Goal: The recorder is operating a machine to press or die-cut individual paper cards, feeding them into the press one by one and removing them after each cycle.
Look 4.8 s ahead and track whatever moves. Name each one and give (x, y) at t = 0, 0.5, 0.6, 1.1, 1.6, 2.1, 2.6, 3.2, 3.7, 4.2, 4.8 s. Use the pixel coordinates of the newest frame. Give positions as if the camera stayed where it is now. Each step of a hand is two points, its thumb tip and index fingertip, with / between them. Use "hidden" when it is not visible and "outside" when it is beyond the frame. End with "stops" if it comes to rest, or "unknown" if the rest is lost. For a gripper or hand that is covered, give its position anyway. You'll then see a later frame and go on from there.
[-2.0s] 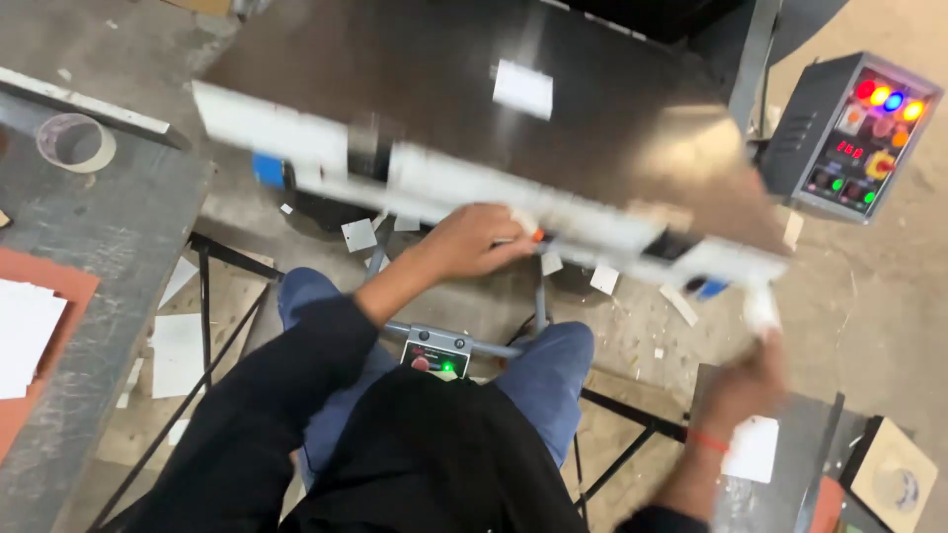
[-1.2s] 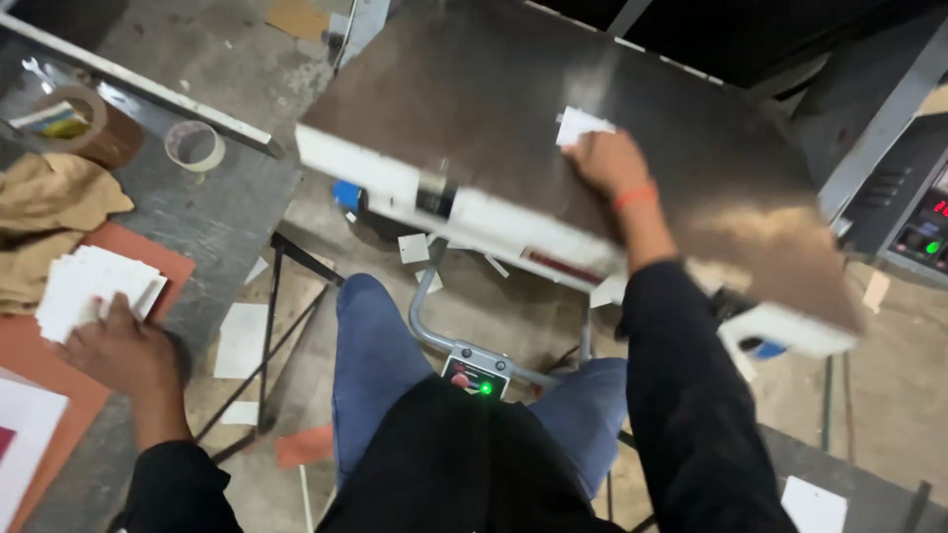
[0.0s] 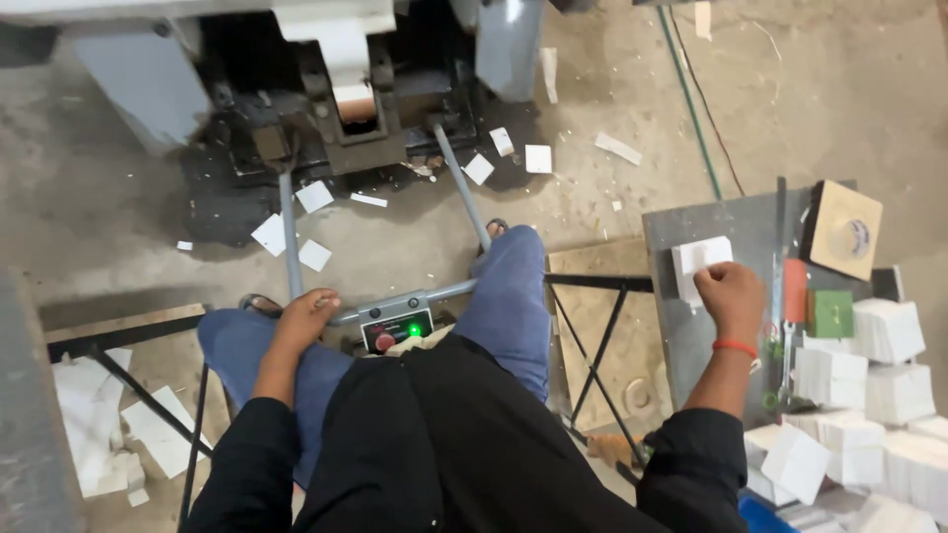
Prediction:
white paper card: hidden (233, 6) (233, 6) (145, 356) outside hidden hidden hidden hidden hidden hidden
white paper card: (705, 265) (693, 163) (571, 130) (325, 142) hidden hidden hidden (312, 151) (148, 386) outside hidden
white paper card: hidden hidden hidden hidden hidden hidden hidden (667, 207) (331, 140) hidden hidden
left hand: (337, 304)/(333, 294) (350, 225)/(355, 220) (344, 174)/(348, 167) (186, 386)/(188, 369) outside (333, 341)/(329, 318) (137, 426)/(138, 418) (383, 281)/(384, 264) (180, 411)/(166, 388) outside (367, 333)/(364, 317)
right hand: (694, 274)/(706, 279) (707, 213)/(696, 198) (592, 169)/(589, 144) (349, 167)/(330, 155) (254, 79)/(248, 58) (644, 250)/(658, 254) unknown

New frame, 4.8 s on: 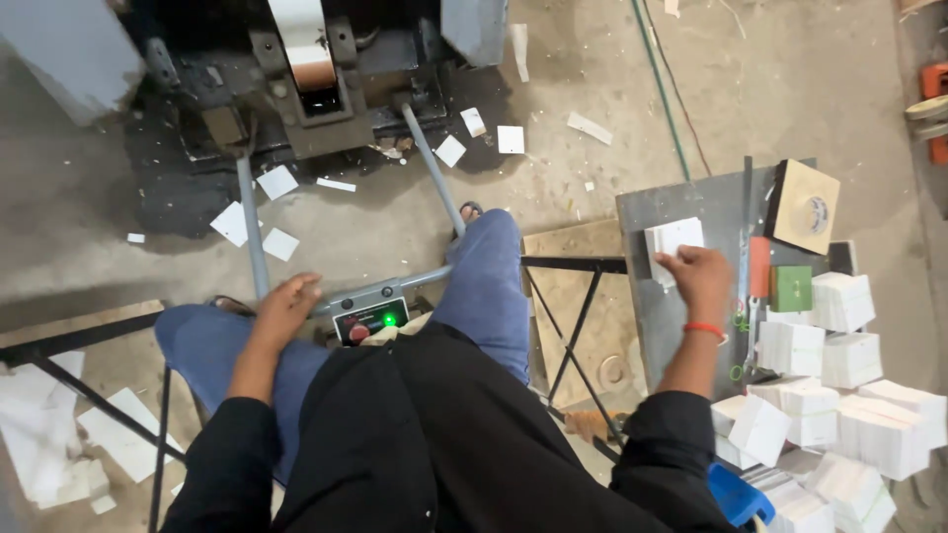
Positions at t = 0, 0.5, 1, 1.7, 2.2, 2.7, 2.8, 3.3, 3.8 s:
white paper card: hidden hidden (278, 111) outside hidden hidden hidden hidden hidden
white paper card: (678, 244) (679, 244) (383, 110) outside hidden hidden hidden outside (263, 260)
white paper card: hidden hidden hidden hidden hidden (680, 255) (683, 259) (646, 132) (295, 128)
left hand: (322, 299)/(319, 283) (312, 301)/(312, 288) (338, 174)/(307, 127) outside (244, 343)/(223, 321) (320, 308)/(316, 301) (322, 307)/(320, 298) (316, 243)/(319, 239) (305, 311)/(288, 264)
right hand: (657, 255)/(683, 266) (682, 266)/(683, 269) (416, 152)/(397, 127) (195, 14)/outside (505, 242)/(503, 240) (663, 265)/(678, 277) (675, 267)/(677, 272) (653, 178)/(648, 173) (326, 164)/(302, 145)

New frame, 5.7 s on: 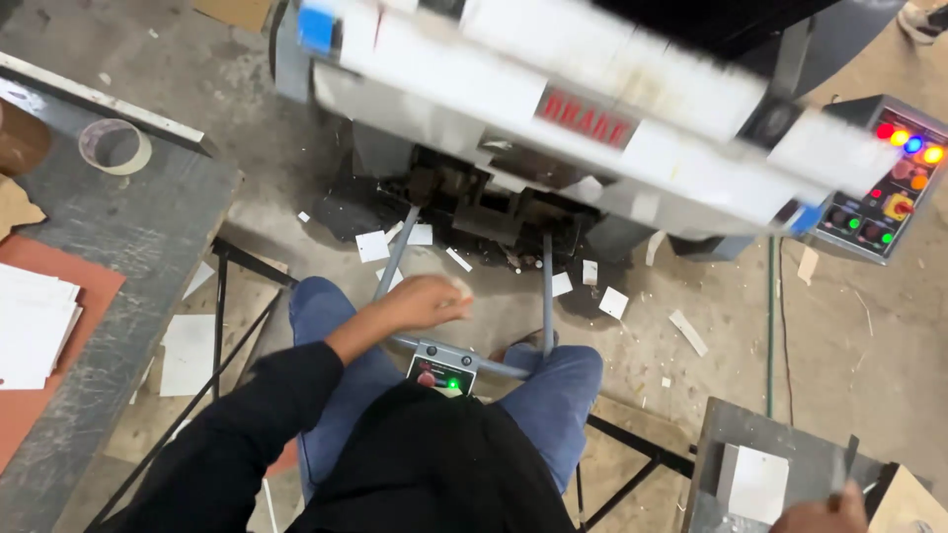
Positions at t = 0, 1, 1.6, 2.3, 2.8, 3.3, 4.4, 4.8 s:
white paper card: (840, 468) (508, 128) hidden hidden (503, 139) (328, 281) hidden hidden
white paper card: hidden hidden hidden (737, 477) (716, 308) (483, 191) hidden hidden
left hand: (466, 318)/(466, 304) outside (464, 448)/(517, 452) (531, 413)/(546, 428) (508, 278)/(512, 272) (313, 313)/(325, 292) (387, 325)/(390, 325) (384, 333)/(387, 336)
right hand: (825, 504)/(823, 493) (497, 144)/(509, 142) (527, 347)/(530, 339) (708, 485)/(728, 487) (721, 355)/(724, 339) (492, 217)/(483, 198) (701, 438)/(725, 456) (716, 484)/(719, 491)

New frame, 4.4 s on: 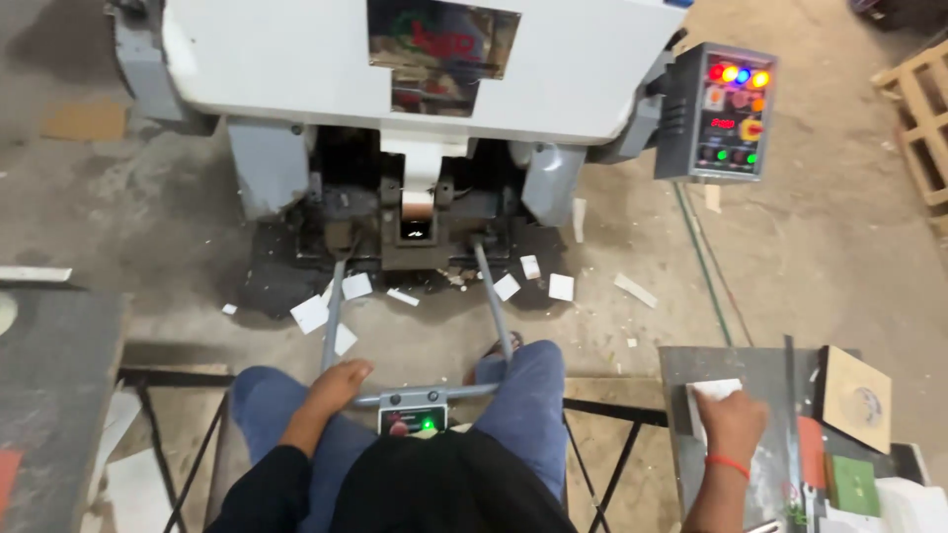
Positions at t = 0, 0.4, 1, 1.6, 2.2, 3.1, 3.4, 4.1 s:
white paper card: hidden hidden (418, 165) outside hidden hidden hidden hidden
white paper card: (718, 401) (727, 414) (608, 236) (394, 192) hidden hidden (372, 123) (51, 438)
left hand: (367, 367)/(371, 366) (366, 375)/(371, 377) (449, 244)/(459, 231) (16, 498)/(7, 476) (310, 409)/(305, 397) outside (545, 337)/(538, 340) (86, 471)/(75, 453)
right hand: (692, 384)/(718, 395) (719, 423)/(724, 429) (629, 276)/(625, 250) (408, 209)/(419, 199) (470, 370)/(476, 367) unknown

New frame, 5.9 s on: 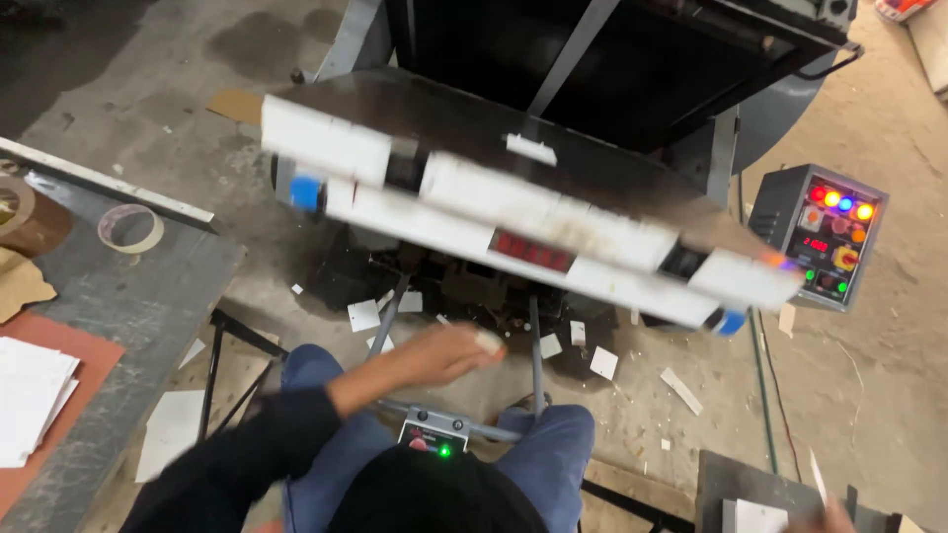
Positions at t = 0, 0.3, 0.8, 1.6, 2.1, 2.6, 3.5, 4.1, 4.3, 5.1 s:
white paper card: (530, 148) (495, 237) (138, 364) hidden hidden hidden hidden hidden hidden hidden
white paper card: (818, 477) (555, 262) (496, 221) hidden hidden hidden (478, 269) (14, 370) hidden hidden
white paper card: hidden hidden hidden hidden (753, 532) (770, 514) (611, 322) (487, 265) (488, 258) (505, 245)
left hand: (485, 359)/(491, 356) (511, 288)/(512, 251) (150, 399)/(152, 373) (400, 418)/(408, 403) (398, 380)/(397, 375) (426, 375)/(412, 373) (488, 336)/(488, 289) (46, 412)/(39, 388) (198, 389)/(197, 371) (454, 417)/(460, 399)
right hand: (782, 491)/(786, 472) (566, 298)/(566, 276) (497, 237)/(498, 229) (706, 465)/(717, 469) (723, 525)/outside (724, 514)/(765, 529) (619, 365)/(623, 340) (496, 294)/(488, 273) (497, 287)/(488, 268) (488, 275)/(499, 254)

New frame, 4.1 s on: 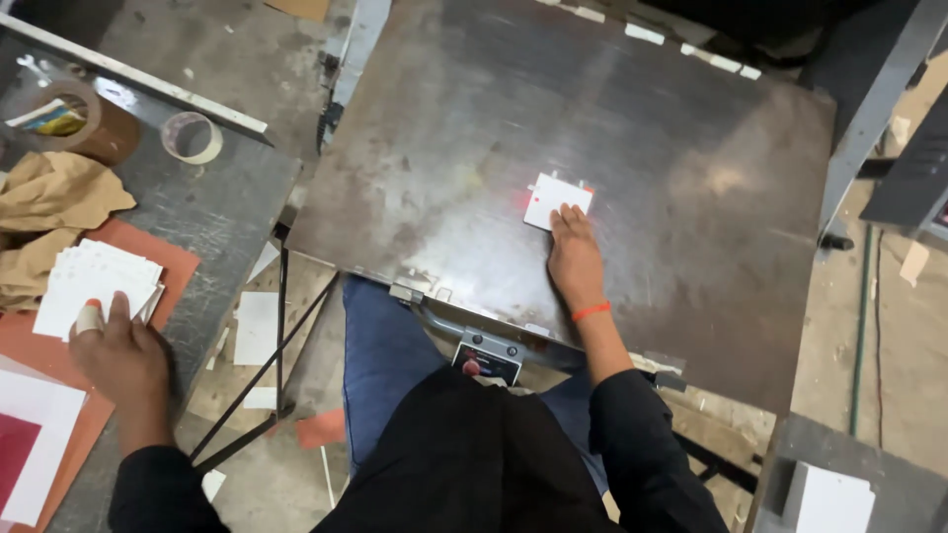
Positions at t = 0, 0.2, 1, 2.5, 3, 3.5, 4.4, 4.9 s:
white paper card: (557, 203) (558, 195) (581, 182) hidden hidden (592, 70) (68, 303) hidden
white paper card: hidden hidden hidden (828, 484) (815, 490) (732, 357) (570, 95) hidden
left hand: (134, 330)/(125, 309) (265, 317)/(262, 299) (507, 353)/(513, 335) (478, 333)/(475, 332) (473, 349)/(466, 349) (520, 344)/(525, 337) (100, 341)/(89, 326) (404, 326)/(403, 293)
right hand: (564, 235)/(556, 211) (565, 227)/(556, 205) (558, 215)/(573, 191) (802, 479)/(827, 503) (789, 494)/(791, 512) unknown

